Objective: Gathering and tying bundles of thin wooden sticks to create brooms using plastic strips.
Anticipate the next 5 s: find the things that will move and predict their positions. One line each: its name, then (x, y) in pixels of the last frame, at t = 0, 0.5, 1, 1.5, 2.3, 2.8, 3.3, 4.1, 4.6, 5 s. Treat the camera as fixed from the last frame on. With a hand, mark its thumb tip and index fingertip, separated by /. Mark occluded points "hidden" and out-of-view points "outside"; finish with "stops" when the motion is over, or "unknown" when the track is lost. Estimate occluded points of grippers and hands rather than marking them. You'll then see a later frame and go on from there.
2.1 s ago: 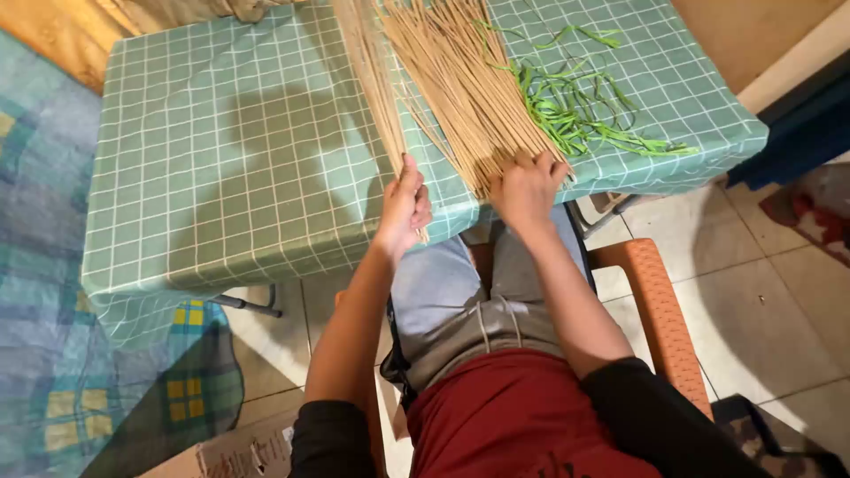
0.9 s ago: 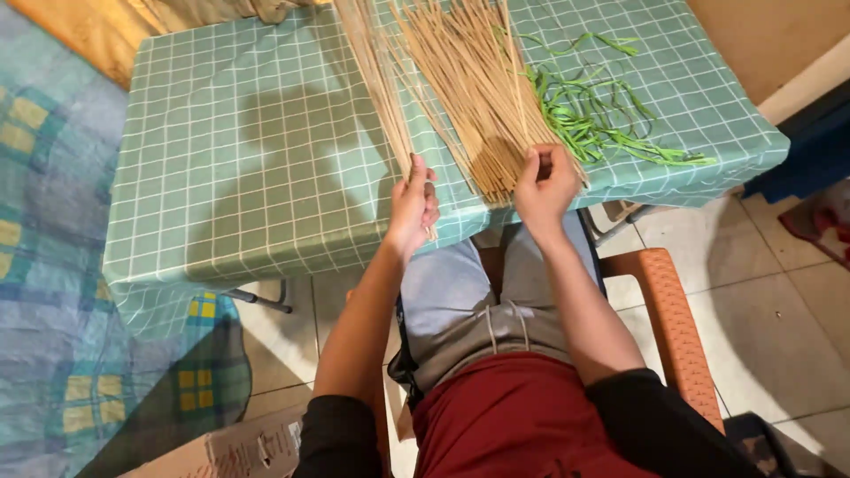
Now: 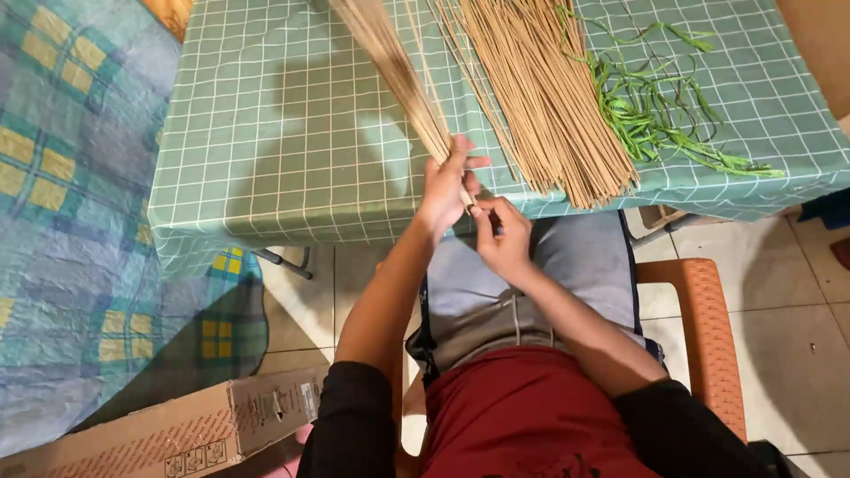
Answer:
bundle of thin wooden sticks: (397, 77) (401, 74) (426, 79) (440, 75) (426, 67) (421, 68) (431, 69) (383, 83) (390, 89) (415, 86)
thin wooden stick: hidden hidden hidden hidden hidden (641, 62) (455, 93) (411, 73) hidden hidden
left hand: (459, 132)/(472, 154) (436, 120)/(446, 165) (479, 137)/(469, 172) (489, 138)/(477, 178) (479, 145)/(460, 173) (482, 144)/(462, 172) (477, 141)/(498, 159) (452, 133)/(468, 165) (486, 149)/(477, 196) (489, 145)/(488, 195)
right hand: (476, 208)/(476, 209) (471, 229)/(470, 208) (478, 224)/(487, 213) (482, 226)/(500, 213) (606, 158)/(604, 158) (669, 146)/(675, 139) (491, 206)/(495, 209) (483, 209)/(488, 202) (546, 178)/(509, 184) (544, 179)/(513, 184)

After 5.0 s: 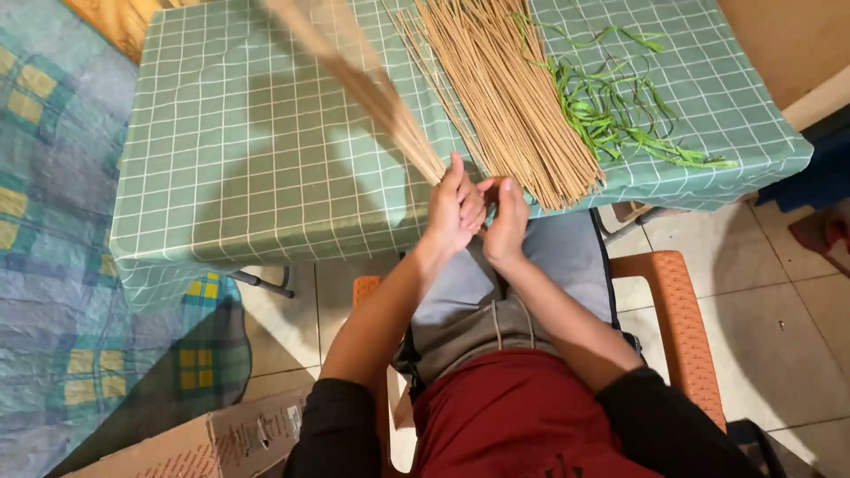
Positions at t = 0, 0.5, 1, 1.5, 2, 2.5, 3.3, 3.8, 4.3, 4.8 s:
bundle of thin wooden sticks: (376, 96) (365, 93) (365, 86) (374, 84) (378, 86) (386, 86) (390, 90) (357, 96) (318, 106) (340, 102)
thin wooden stick: hidden hidden (544, 97) (548, 96) (594, 76) (457, 104) (370, 104) hidden hidden hidden
left hand: (455, 150)/(457, 200) (439, 145)/(438, 191) (441, 148)/(438, 193) (445, 150)/(443, 194) (435, 146)/(451, 184) (443, 155)/(470, 145) (456, 149)/(462, 188) (428, 143)/(441, 179) (432, 145)/(431, 181) (442, 145)/(436, 178)
right hand: (511, 180)/(482, 187) (559, 183)/(562, 175) (589, 154)/(594, 150) (604, 152)/(611, 150) (655, 152)/(661, 149) (534, 183)/(536, 187) (474, 209)/(478, 204) (512, 191)/(488, 201) (489, 174)/(458, 183) (485, 178)/(490, 159)

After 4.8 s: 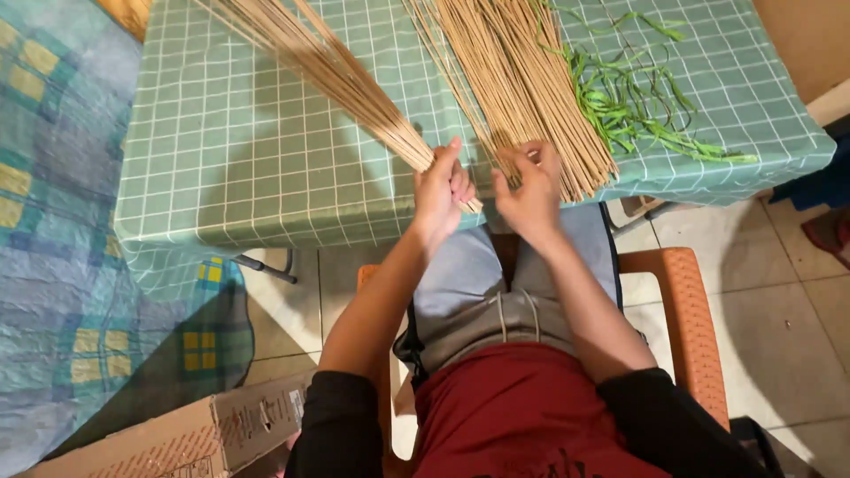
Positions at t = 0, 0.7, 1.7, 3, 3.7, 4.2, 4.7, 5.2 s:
bundle of thin wooden sticks: (349, 90) (344, 88) (334, 82) (345, 78) (376, 73) (402, 69) (402, 69) (364, 67)
thin wooden stick: hidden hidden hidden hidden hidden hidden (525, 85) (361, 91)
left hand: (452, 137)/(445, 171) (448, 139)/(440, 171) (453, 135)/(450, 168) (420, 128)/(432, 171) (440, 130)/(438, 169) (456, 144)/(447, 171) (455, 145)/(448, 168) (448, 137)/(445, 168)
right hand: (494, 172)/(501, 153) (540, 150)/(539, 153) (471, 191)/(469, 178) (460, 200)/(471, 190) (467, 211)/(466, 196) (524, 174)/(526, 174) (574, 150)/(574, 153) (472, 206)/(472, 184)

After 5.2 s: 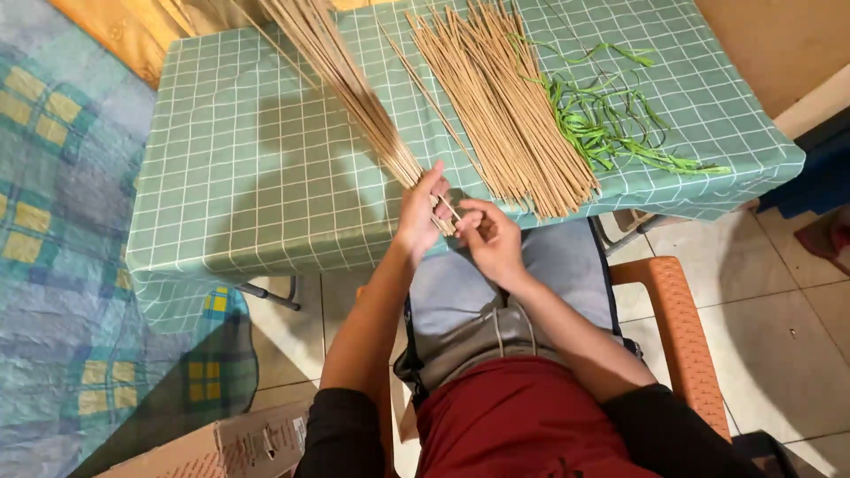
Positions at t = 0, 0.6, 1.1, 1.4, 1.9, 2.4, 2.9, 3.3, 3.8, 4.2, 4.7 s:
bundle of thin wooden sticks: (359, 101) (343, 100) (321, 106) (312, 110) (345, 107) (342, 102) (351, 100) (356, 97) (359, 99) (389, 96) (399, 102)
thin wooden stick: hidden hidden hidden hidden hidden hidden hidden (533, 78) (378, 118) hidden hidden
left hand: (438, 161)/(436, 190) (417, 154)/(420, 195) (417, 158)/(412, 197) (414, 156)/(410, 193) (435, 164)/(422, 197) (434, 163)/(419, 197) (440, 168)/(421, 201) (438, 167)/(426, 197) (430, 159)/(433, 184) (440, 171)/(441, 188) (442, 168)/(444, 192)
right hand: (464, 224)/(462, 203) (452, 225)/(468, 217) (450, 232)/(458, 222) (456, 224)/(457, 219) (460, 230)/(461, 225) (528, 171)/(538, 166) (530, 174)/(523, 161) (546, 169)/(543, 135) (452, 228)/(440, 210) (447, 232)/(439, 203) (514, 204)/(515, 177)

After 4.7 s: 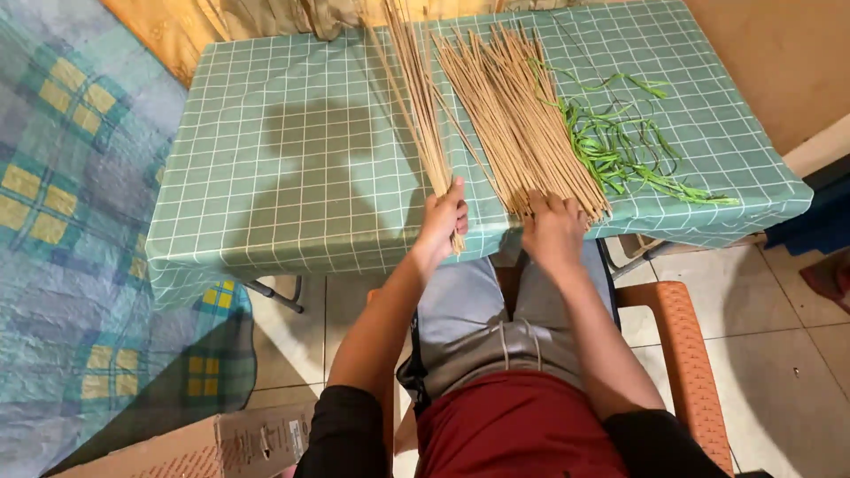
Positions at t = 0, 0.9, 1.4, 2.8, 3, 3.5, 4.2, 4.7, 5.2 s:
bundle of thin wooden sticks: (424, 114) (433, 119) (430, 119) (415, 116) (390, 112) (364, 117) (379, 115) (383, 112) (406, 113)
thin wooden stick: hidden (582, 112) (456, 131) (459, 171) (431, 165) (407, 163) (398, 138) (410, 145) hidden
left hand: (460, 179)/(460, 203) (475, 177)/(467, 206) (479, 179)/(477, 191) (460, 172)/(468, 194) (453, 173)/(447, 186) (430, 169)/(431, 186) (453, 170)/(455, 191) (444, 167)/(445, 197) (452, 171)/(456, 202)
right hand: (526, 219)/(529, 194) (598, 187)/(617, 165) (492, 227)/(498, 201) (482, 215)/(478, 219) (454, 212)/(459, 214) (483, 251)/(469, 232) (469, 232)/(466, 225) (468, 249)/(462, 227) (464, 251)/(470, 235)

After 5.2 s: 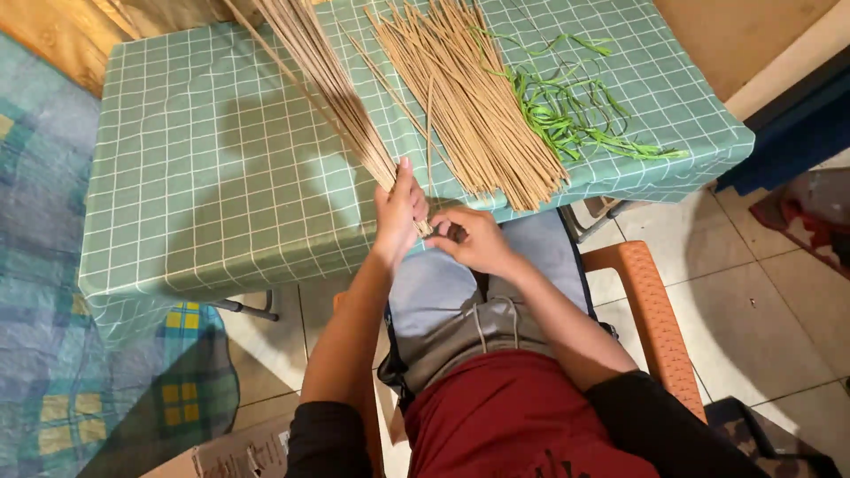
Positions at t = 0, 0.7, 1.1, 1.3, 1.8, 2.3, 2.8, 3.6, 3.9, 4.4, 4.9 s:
bundle of thin wooden sticks: (344, 104) (360, 107) (356, 108) (362, 103) (336, 108) (349, 109) (354, 108) (341, 105) (331, 112) (344, 110) (340, 112)
thin wooden stick: hidden hidden hidden hidden hidden (445, 111) (464, 103) (365, 115) (357, 108) hidden hidden
left hand: (404, 160)/(413, 193) (417, 161)/(420, 192) (412, 159)/(415, 199) (419, 161)/(417, 200) (398, 158)/(393, 196) (406, 162)/(394, 194) (411, 166)/(396, 197) (415, 160)/(416, 193) (417, 161)/(420, 190) (413, 161)/(404, 184) (406, 159)/(397, 191)
right hand: (429, 243)/(432, 226) (431, 236)/(433, 227) (428, 248)/(431, 231) (429, 240)/(435, 234) (475, 187)/(482, 170) (501, 154)/(498, 140) (534, 143)/(539, 145) (419, 223)/(419, 217) (420, 221)/(422, 215) (453, 201)/(449, 194) (472, 200)/(467, 189)

